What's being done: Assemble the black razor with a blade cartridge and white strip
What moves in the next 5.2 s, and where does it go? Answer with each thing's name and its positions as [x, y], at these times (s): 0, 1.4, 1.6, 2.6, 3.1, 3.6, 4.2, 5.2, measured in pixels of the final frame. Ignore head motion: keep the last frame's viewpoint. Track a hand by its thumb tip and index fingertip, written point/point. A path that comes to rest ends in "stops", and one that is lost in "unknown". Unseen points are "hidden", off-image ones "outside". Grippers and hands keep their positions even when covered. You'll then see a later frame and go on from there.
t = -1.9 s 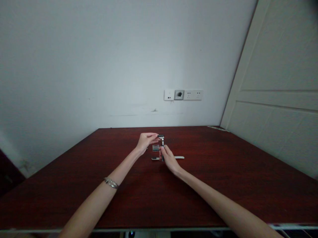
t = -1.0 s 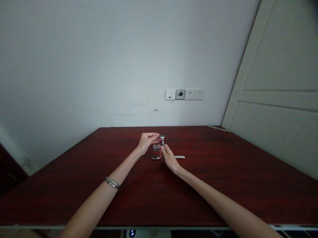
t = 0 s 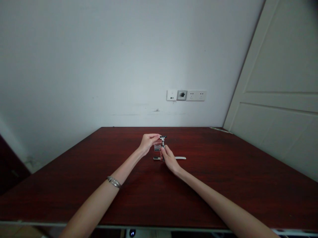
left hand: [160, 136]/[161, 136] [160, 136]/[161, 136] [160, 136]/[161, 136] [161, 136]/[161, 137] [160, 136]/[161, 136] [154, 132]/[156, 134] [158, 137]/[158, 138] [161, 140]/[162, 141]
right hand: [162, 148]/[161, 152] [162, 147]/[163, 152] [162, 147]/[163, 152] [161, 147]/[162, 152] [162, 147]/[163, 152] [163, 145]/[162, 148] [167, 142]/[165, 143] [163, 145]/[163, 151]

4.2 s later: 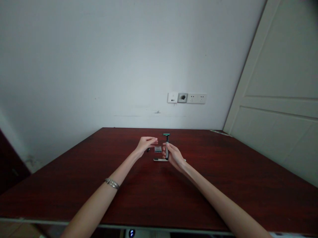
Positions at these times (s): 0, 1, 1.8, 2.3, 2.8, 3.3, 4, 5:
black and silver razor: [167, 146] [159, 148] [164, 144] [164, 146] [163, 147] [165, 152] stops
small dark blade cartridge: [148, 150] [148, 150] [148, 150] [148, 150] [147, 149] [148, 149] [150, 142] [155, 139]
blade cartridge with green strip: [166, 134] [160, 137] [166, 138] hidden hidden hidden hidden hidden
left hand: [157, 139]/[158, 140] [161, 142]/[162, 143] [151, 140]/[151, 140] [149, 145]/[149, 144] [147, 152]/[149, 145] [147, 152]/[150, 146] [152, 146]/[152, 138] [153, 139]/[157, 138]
right hand: [167, 144]/[165, 145] [162, 147]/[163, 153] [166, 148]/[169, 151] [165, 150]/[168, 151] [164, 150]/[168, 152] [170, 144]/[172, 149] [165, 142]/[164, 144] [161, 142]/[159, 139]

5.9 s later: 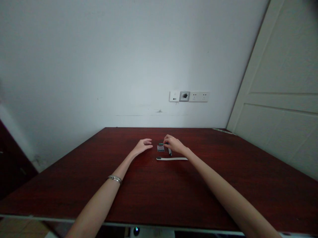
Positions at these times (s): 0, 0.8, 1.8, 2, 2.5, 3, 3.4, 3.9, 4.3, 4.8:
left hand: [153, 146]/[152, 141] [153, 146]/[154, 144] [158, 152]/[159, 141] [159, 152]/[159, 142] [159, 152]/[159, 143] [156, 144]/[156, 141] [158, 142]/[158, 142] [157, 143]/[157, 142] [159, 150]/[158, 142] [159, 153]/[160, 143]

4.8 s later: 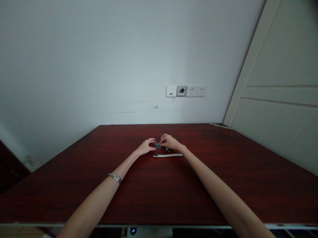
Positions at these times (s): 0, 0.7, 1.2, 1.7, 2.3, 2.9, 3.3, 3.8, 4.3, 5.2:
black and silver razor: [167, 149] [167, 149] [167, 149] [167, 149] [167, 149] [167, 149] [167, 149] [167, 149] [167, 149] [165, 140]
long white strip with dark tip: [169, 155] [169, 155] [169, 155] [168, 155] [169, 156] [198, 144] [210, 147] [209, 148] [207, 145] [211, 150]
clear blade cartridge case: [158, 145] [158, 146] [158, 145] [158, 145] [157, 143] [171, 138] [195, 142] [201, 145] stops
left hand: [156, 150]/[156, 139] [156, 150]/[156, 140] [155, 150]/[153, 136] [156, 149]/[154, 137] [157, 147]/[155, 139] [171, 142]/[169, 134] [197, 146]/[193, 137] [204, 150]/[199, 140] [202, 150]/[198, 138] [146, 139]/[149, 136]
right hand: [161, 145]/[160, 144] [161, 145]/[160, 144] [168, 148]/[167, 149] [173, 157]/[172, 155] [175, 155]/[174, 157] [206, 151]/[205, 151] [215, 152]/[215, 151] [213, 152]/[213, 151] [209, 145]/[210, 146] [166, 145]/[167, 142]

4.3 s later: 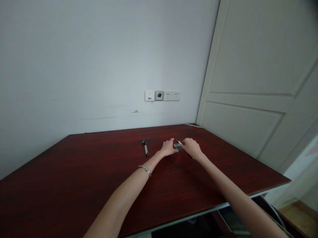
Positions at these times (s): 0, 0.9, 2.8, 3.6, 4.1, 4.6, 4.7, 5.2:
black and silver razor: [146, 147] [143, 145] [184, 144] stops
long white strip with dark tip: [181, 145] [185, 149] [185, 149] [184, 150] stops
left hand: [178, 150]/[174, 139] [125, 146]/[128, 142] [124, 147]/[129, 145] [124, 147]/[129, 145] [124, 147]/[129, 145] [128, 149]/[132, 148] stops
right hand: [183, 145]/[184, 145] [145, 150]/[146, 147] [186, 146]/[187, 147] [184, 148]/[186, 150] [182, 145]/[185, 147] [152, 144]/[153, 145] [148, 145]/[149, 146] [146, 147]/[146, 146]

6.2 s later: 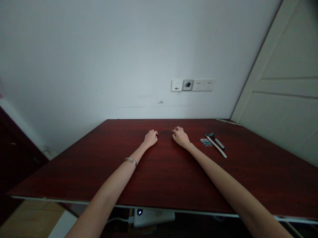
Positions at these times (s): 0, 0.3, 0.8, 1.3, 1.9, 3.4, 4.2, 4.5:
long white strip with dark tip: [216, 146] [216, 146] [216, 146] [220, 143] [207, 138] [168, 142] stops
clear blade cartridge case: [206, 142] [206, 142] [206, 142] [206, 140] [178, 136] [159, 139] stops
left hand: [155, 136]/[158, 135] [165, 134]/[167, 133] [207, 144]/[202, 135] [208, 144]/[206, 136] [178, 139]/[177, 131] [158, 142]/[160, 134] [152, 135]/[152, 129] [153, 135]/[154, 130]
right hand: [174, 133]/[173, 132] [200, 128]/[197, 127] [221, 147]/[227, 150] [219, 149]/[224, 152] [208, 144]/[212, 148] [166, 146]/[171, 148] [213, 138]/[220, 136] [215, 140]/[221, 138]

